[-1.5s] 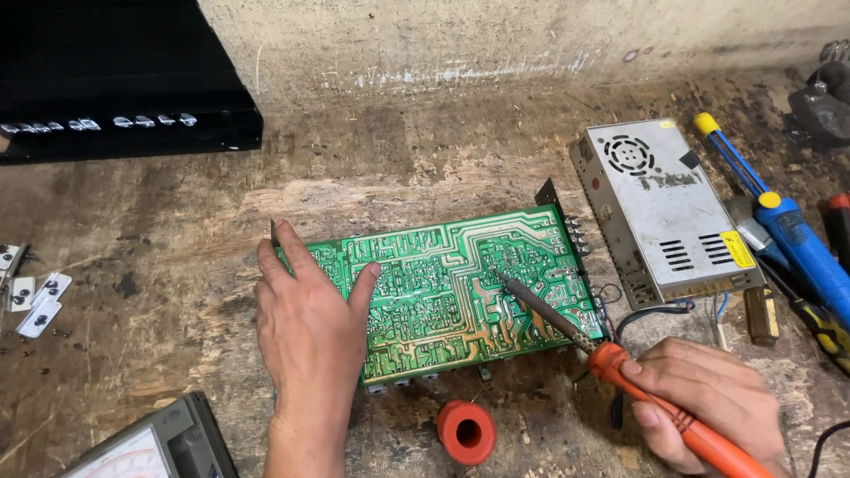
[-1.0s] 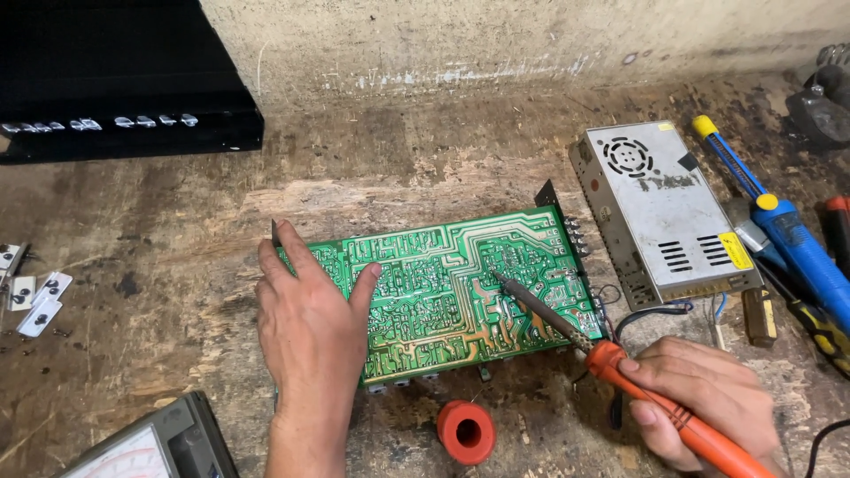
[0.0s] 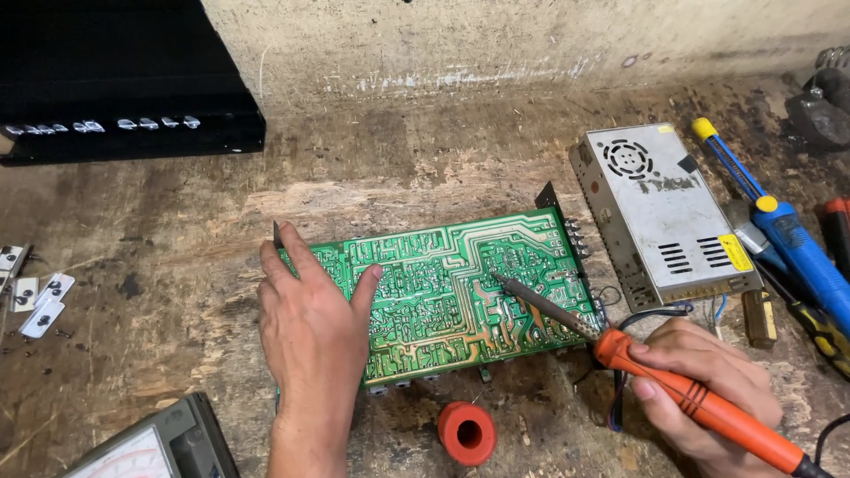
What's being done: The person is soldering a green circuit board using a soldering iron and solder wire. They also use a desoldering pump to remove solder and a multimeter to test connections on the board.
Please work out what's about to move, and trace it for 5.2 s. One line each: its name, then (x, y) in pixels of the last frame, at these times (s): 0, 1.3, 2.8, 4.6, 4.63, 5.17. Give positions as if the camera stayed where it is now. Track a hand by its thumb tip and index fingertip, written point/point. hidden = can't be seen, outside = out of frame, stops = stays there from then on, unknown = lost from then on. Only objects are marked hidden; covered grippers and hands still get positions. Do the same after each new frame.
orange soldering iron: (635, 360) (616, 376) outside outside stops
left hand: (377, 264)/(278, 228) (378, 264)/(278, 228) (313, 264)/(290, 230) outside outside outside
right hand: (635, 381)/(642, 351) (612, 398)/(623, 381) outside outside outside outside

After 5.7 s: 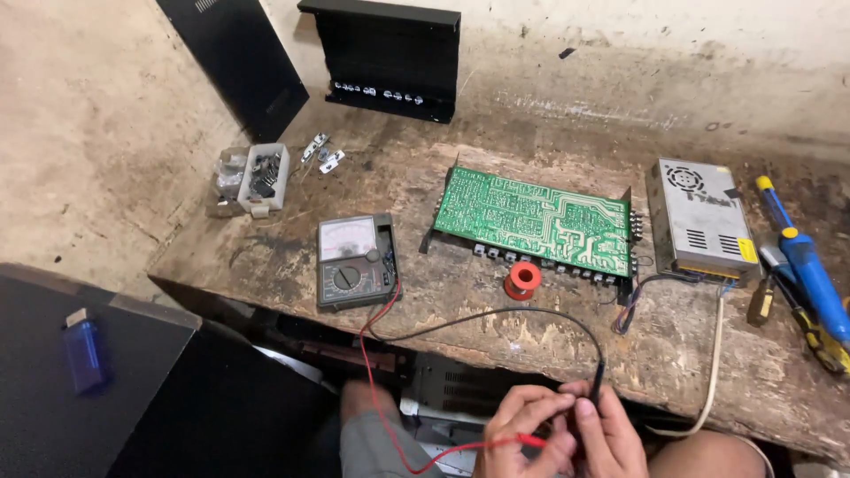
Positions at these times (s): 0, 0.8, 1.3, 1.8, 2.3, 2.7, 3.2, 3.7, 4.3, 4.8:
red multimeter probe: (537, 442) (469, 148) (544, 161) (553, 178) (552, 187) stops
black multimeter probe: (595, 389) (662, 176) (638, 184) (616, 205) (601, 209) stops
left hand: (576, 440)/(574, 403) (449, 154)/(459, 133) (556, 156)/(558, 151) (564, 176)/(564, 179) (562, 185)/(559, 191) (562, 187)/(559, 194) (566, 185)/(563, 193) (565, 194)/(557, 198) stops
right hand: (583, 406)/(565, 394) (651, 173)/(653, 186) (629, 176)/(622, 166) (601, 200)/(599, 200) (583, 208)/(582, 210) stops

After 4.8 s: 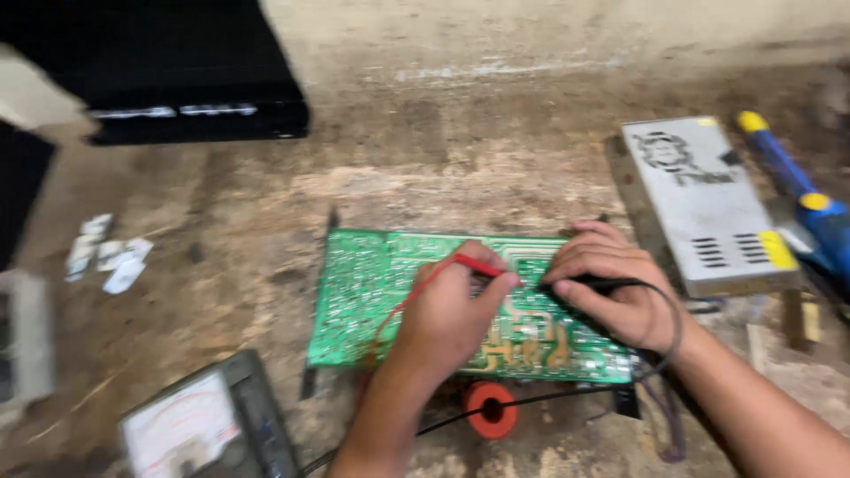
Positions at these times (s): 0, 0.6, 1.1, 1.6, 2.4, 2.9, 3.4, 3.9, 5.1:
left hand: (509, 276)/(501, 270) (500, 290)/(498, 286) (503, 288)/(502, 281) (502, 288)/(501, 282) (507, 292)/(506, 285) (506, 295)/(504, 287) (512, 290)/(503, 292) (510, 287)/(506, 281) (509, 286)/(505, 280)

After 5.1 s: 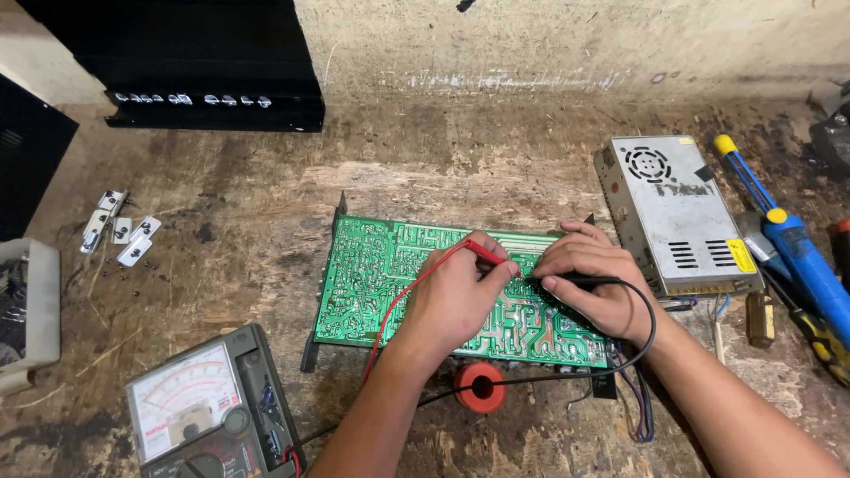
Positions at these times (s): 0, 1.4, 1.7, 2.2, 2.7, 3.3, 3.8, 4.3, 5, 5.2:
black multimeter probe: (574, 279) (584, 282) (587, 283) stops
left hand: (504, 266)/(500, 262) (509, 268)/(503, 262) (513, 267)/(505, 264) (511, 278)/(506, 278) (506, 274)/(504, 272) (506, 275)/(504, 276) (506, 277)/(503, 275) (511, 277)/(504, 293) (519, 281)/(509, 278) (511, 283)/(505, 292)
right hand: (541, 279)/(540, 279) (546, 282)/(549, 287) (551, 282)/(553, 288) (549, 285)/(550, 290) (546, 285)/(548, 290) (546, 284)/(548, 289) (544, 285)/(547, 289) (552, 290)/(544, 288) stops

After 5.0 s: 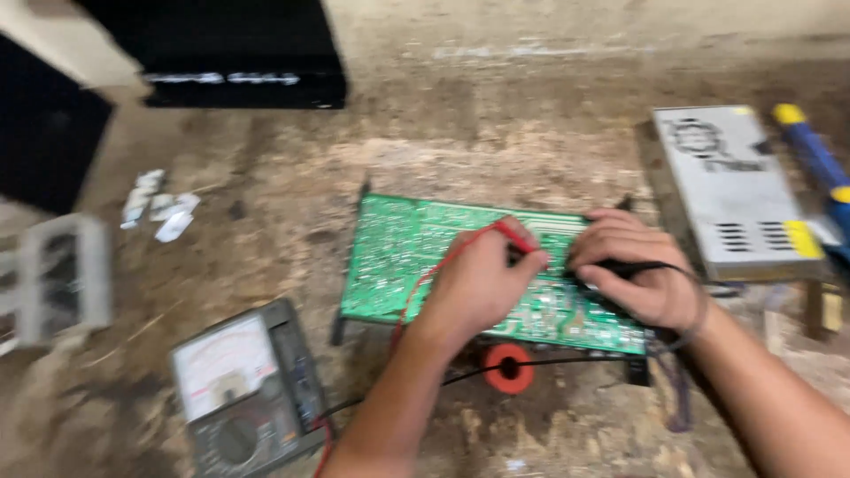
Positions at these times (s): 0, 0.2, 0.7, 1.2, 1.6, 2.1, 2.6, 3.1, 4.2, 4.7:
left hand: (540, 258)/(530, 255) (532, 260)/(525, 269) (529, 261)/(525, 267) (531, 260)/(526, 256) (533, 257)/(522, 265) (531, 262)/(519, 277) (529, 259)/(523, 261) stops

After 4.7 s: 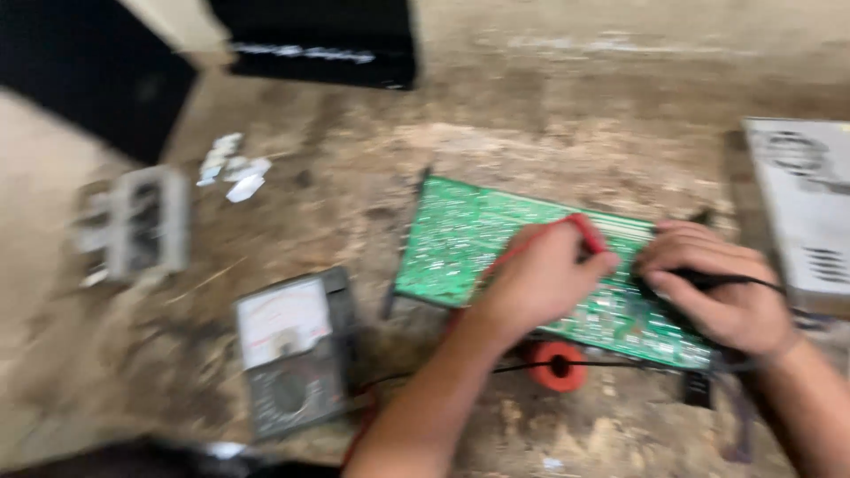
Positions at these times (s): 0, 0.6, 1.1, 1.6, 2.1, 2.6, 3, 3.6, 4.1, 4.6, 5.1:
left hand: (616, 260)/(598, 261) (612, 258)/(593, 271) (615, 261)/(598, 265) (614, 255)/(597, 268) (613, 257)/(595, 267) (609, 255)/(577, 286) (612, 255)/(596, 263) (611, 255)/(596, 264) (609, 255)/(578, 283) (614, 256)/(596, 259) (608, 260)/(600, 259)

